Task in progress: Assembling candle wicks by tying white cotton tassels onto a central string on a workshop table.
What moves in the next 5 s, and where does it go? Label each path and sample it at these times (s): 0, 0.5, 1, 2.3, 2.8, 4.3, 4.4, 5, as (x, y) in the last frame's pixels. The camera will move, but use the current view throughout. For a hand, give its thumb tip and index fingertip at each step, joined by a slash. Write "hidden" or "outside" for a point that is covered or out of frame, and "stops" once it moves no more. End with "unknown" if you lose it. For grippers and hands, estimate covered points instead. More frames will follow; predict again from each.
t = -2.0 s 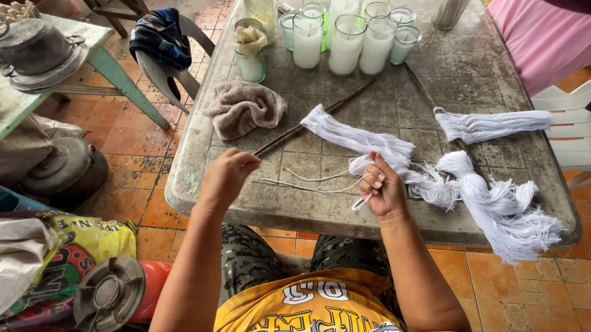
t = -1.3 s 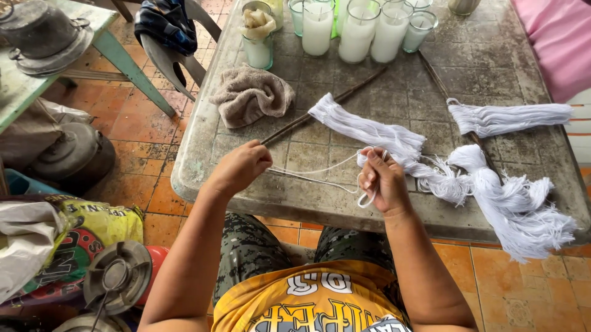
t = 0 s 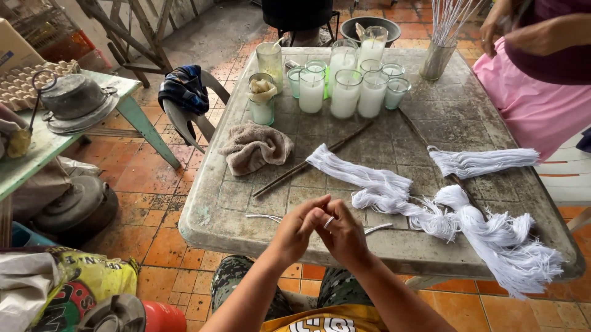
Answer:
small bunch of white cotton wick strings: (329, 222) (354, 220) (359, 220) (366, 217) (346, 237) (403, 204) (388, 203) (350, 203)
left hand: (321, 210)/(328, 194) (329, 217)/(328, 217) (330, 216)/(328, 216) (339, 216)/(337, 217) (347, 225)/(349, 220) (187, 166)/(188, 171) (246, 181)/(245, 183) (336, 211)/(340, 195)
right hand: (312, 217)/(311, 218) (331, 214)/(329, 212) (338, 215)/(335, 210) (345, 215)/(343, 216) (370, 218)/(368, 217) (378, 197)/(379, 188) (362, 202)/(360, 193) (331, 206)/(330, 208)

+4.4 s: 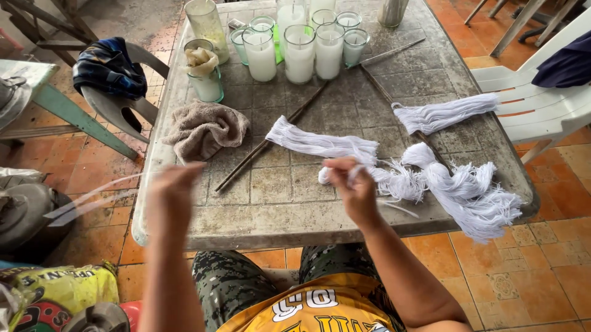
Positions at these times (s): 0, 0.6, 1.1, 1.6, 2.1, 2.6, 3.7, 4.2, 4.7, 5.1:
small bunch of white cotton wick strings: (355, 173) (315, 179) (345, 176) (343, 176) (337, 177) (339, 178) (323, 183) (323, 188) (335, 197) (323, 202)
left hand: (197, 172)/(196, 174) (300, 190)/(304, 172) (215, 193)/(214, 189) (259, 185)/(257, 183) (234, 203)/(231, 202) (235, 204)/(232, 205) (296, 193)/(295, 190) (290, 189)/(288, 185) (304, 195)/(302, 194) (309, 195)/(308, 193)
right hand: (327, 176)/(325, 166) (295, 185)/(295, 187) (355, 157)/(352, 161) (356, 158)/(350, 155) (339, 166)/(334, 166) (352, 161)/(348, 167) (305, 188)/(302, 184) (302, 192)/(302, 192) (308, 196)/(309, 194) (333, 185)/(329, 198)

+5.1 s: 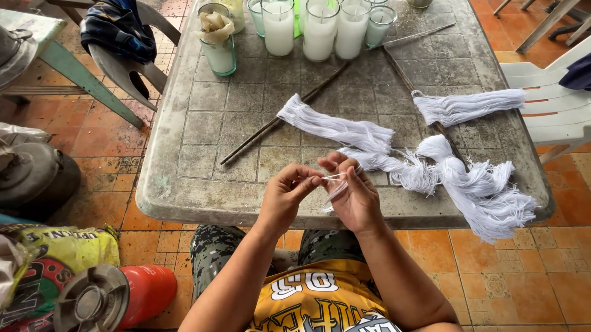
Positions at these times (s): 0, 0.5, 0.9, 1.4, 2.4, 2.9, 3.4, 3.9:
small bunch of white cotton wick strings: (336, 185) (424, 174) (386, 162) (352, 165) (311, 174) (404, 163) (357, 185) (359, 172)
left hand: (322, 177)/(321, 175) (325, 171)/(325, 166) (348, 165)/(340, 159) (271, 145)/(281, 151) (280, 167)/(282, 169) (166, 157)/(168, 156) (302, 126)/(304, 117) (335, 182)/(333, 193)
right hand: (349, 169)/(343, 182) (470, 153)/(486, 126) (367, 156)/(375, 135) (341, 163)/(333, 157) (288, 173)/(287, 175) (427, 136)/(421, 131) (342, 200)/(336, 200) (343, 172)/(342, 179)

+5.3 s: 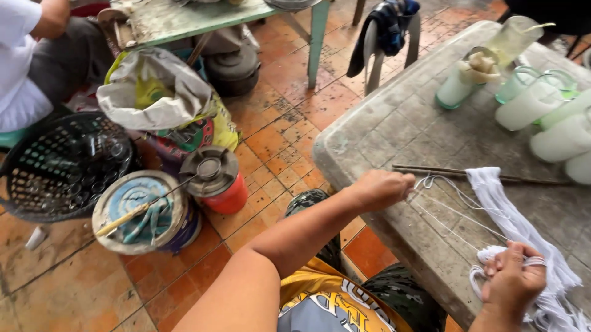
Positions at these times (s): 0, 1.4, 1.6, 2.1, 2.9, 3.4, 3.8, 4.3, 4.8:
small bunch of white cotton wick strings: (494, 259) (506, 258) (505, 261) (505, 261) (486, 237) (442, 245) (486, 230) (495, 242) (483, 248)
left hand: (412, 188)/(405, 190) (395, 214)/(390, 209) (399, 230)/(395, 224) (399, 229)/(396, 227) (467, 224)/(474, 215) (453, 233)/(452, 232) (457, 206)/(460, 203) (465, 217)/(461, 217) (476, 223)/(478, 219)
right hand: (512, 243)/(511, 249) (530, 248)/(530, 248) (529, 248)/(528, 248) (537, 250)/(534, 253) (455, 218)/(458, 217) (438, 223)/(422, 213) (456, 215)/(457, 214) (467, 220)/(471, 218) (504, 243)/(483, 249)

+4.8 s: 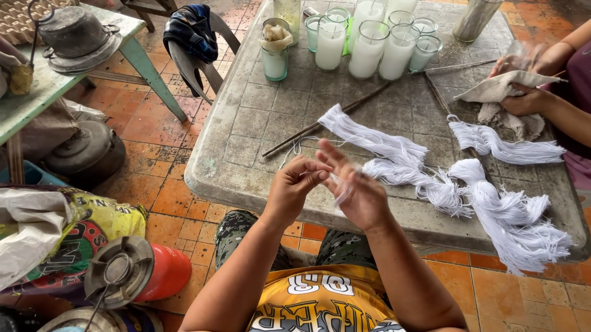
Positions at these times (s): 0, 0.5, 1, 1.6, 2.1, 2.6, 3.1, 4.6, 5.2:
small bunch of white cotton wick strings: (341, 188) (442, 173) (330, 179) (337, 181) (358, 177) (359, 178) (360, 178) (373, 166) (396, 174)
left hand: (328, 171)/(329, 167) (279, 165)/(276, 161) (284, 178)/(284, 175) (313, 182)/(319, 190) (277, 165)/(277, 166) (278, 167)/(277, 169) (278, 167)/(277, 169) (278, 169)/(279, 166) (209, 96)/(216, 96)
right hand: (345, 177)/(338, 190) (474, 141)/(483, 125) (310, 196)/(308, 180) (339, 172)/(337, 175) (355, 162)/(359, 166) (357, 161)/(360, 164) (357, 161)/(361, 164) (390, 145)/(391, 150) (402, 150)/(402, 132)

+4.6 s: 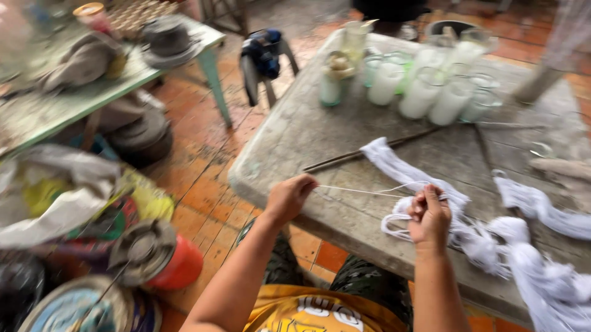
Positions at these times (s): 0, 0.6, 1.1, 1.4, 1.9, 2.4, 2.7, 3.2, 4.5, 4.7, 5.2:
small bunch of white cotton wick strings: (408, 201) (433, 212) (413, 200) (416, 201) (418, 204) (420, 212) (419, 207) (425, 211) (423, 205) (420, 207) (424, 204)
left hand: (316, 184)/(317, 182) (274, 106)/(280, 107) (384, 177)/(380, 177) (416, 202)/(418, 178) (357, 184)/(356, 190) (334, 174)/(334, 169) (369, 188)/(366, 185) (344, 174)/(341, 172) (357, 175)/(359, 171) (411, 207)/(414, 191) (394, 200)/(395, 200)
right hand: (429, 185)/(429, 190) (442, 192)/(443, 174) (393, 196)/(390, 195) (400, 196)/(398, 200) (440, 192)/(435, 201) (458, 192)/(451, 191) (460, 192)/(451, 190) (471, 195)/(461, 194) (406, 199)/(408, 202) (399, 201)/(401, 202) (404, 197)/(406, 198)

